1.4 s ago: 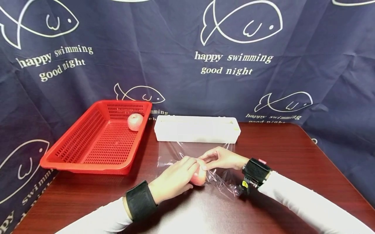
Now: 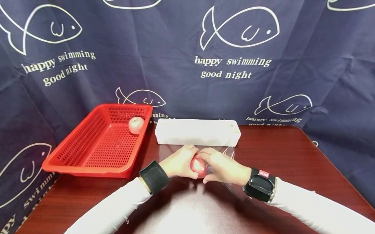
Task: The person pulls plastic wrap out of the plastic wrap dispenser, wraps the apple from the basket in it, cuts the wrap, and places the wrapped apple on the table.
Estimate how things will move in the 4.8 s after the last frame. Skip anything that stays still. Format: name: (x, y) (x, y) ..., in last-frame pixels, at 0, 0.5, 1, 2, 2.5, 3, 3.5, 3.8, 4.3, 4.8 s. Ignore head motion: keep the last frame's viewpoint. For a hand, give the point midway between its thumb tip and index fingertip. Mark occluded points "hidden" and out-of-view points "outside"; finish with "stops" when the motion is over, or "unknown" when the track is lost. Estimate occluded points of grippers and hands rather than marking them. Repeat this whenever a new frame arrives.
red apple: (199, 166) (196, 163) (197, 156) (197, 153) (197, 148) (197, 149) (198, 151) stops
clear plastic wrap sheet: (202, 162) (198, 160) (201, 158) (201, 155) (205, 153) (206, 154) stops
left hand: (202, 166) (199, 161) (202, 161) (202, 152) (201, 148) (203, 149) (203, 150) stops
right hand: (204, 172) (200, 164) (202, 158) (201, 149) (215, 145) (229, 135) (240, 132) stops

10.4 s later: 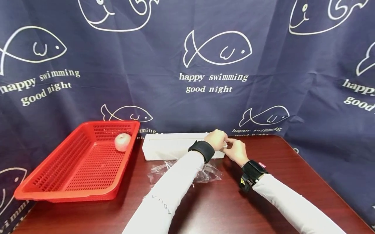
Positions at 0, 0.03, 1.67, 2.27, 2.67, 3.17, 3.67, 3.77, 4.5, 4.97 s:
clear plastic wrap sheet: (205, 173) (205, 173) (205, 173) (205, 173) (190, 173) (190, 172) (191, 174) (190, 174) (186, 177) (178, 176)
left hand: (229, 143) (228, 143) (148, 142) (172, 154) (190, 172) (190, 171) (190, 173) (189, 174) (186, 172) (186, 170)
right hand: (227, 144) (227, 144) (226, 145) (225, 145) (224, 144) (225, 145) (225, 148) (225, 148) (200, 160) (187, 177)

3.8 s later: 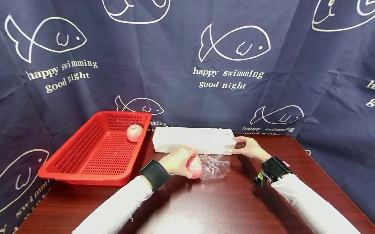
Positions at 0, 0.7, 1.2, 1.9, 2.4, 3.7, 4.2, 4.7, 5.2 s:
red apple: (195, 167) (194, 169) (192, 168) (194, 162) (194, 161) (193, 147) (194, 145) (192, 146) (196, 150)
clear plastic wrap sheet: (203, 167) (198, 169) (191, 168) (196, 163) (197, 162) (203, 146) (205, 143) (203, 145) (204, 149)
left hand: (199, 168) (196, 166) (196, 164) (201, 160) (198, 161) (197, 148) (197, 145) (196, 147) (200, 151)
right hand: (235, 145) (210, 155) (197, 171) (199, 162) (200, 157) (219, 138) (229, 132) (230, 137) (216, 142)

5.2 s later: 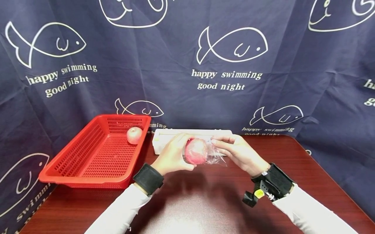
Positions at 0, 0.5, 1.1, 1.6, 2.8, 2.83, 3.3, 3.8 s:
red apple: (196, 151) (194, 151) (196, 154) (195, 158) (197, 153) (198, 153) (202, 152) (215, 140)
clear plastic wrap sheet: (203, 151) (198, 151) (196, 154) (195, 158) (199, 153) (199, 153) (201, 152) (207, 141)
left hand: (199, 152) (198, 152) (201, 155) (199, 159) (200, 153) (200, 154) (199, 151) (181, 137)
right hand: (215, 143) (204, 145) (202, 151) (198, 156) (204, 151) (204, 151) (211, 149) (227, 139)

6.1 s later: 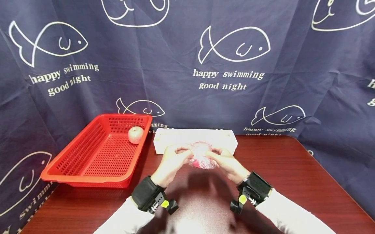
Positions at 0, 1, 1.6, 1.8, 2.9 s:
red apple: (201, 155) (198, 153) (197, 160) (199, 162) (225, 149)
clear plastic wrap sheet: (201, 155) (196, 154) (195, 160) (198, 162) (223, 149)
left hand: (197, 153) (192, 153) (190, 157) (193, 158) (189, 160)
right hand: (207, 154) (206, 157) (203, 160) (203, 162) (229, 151)

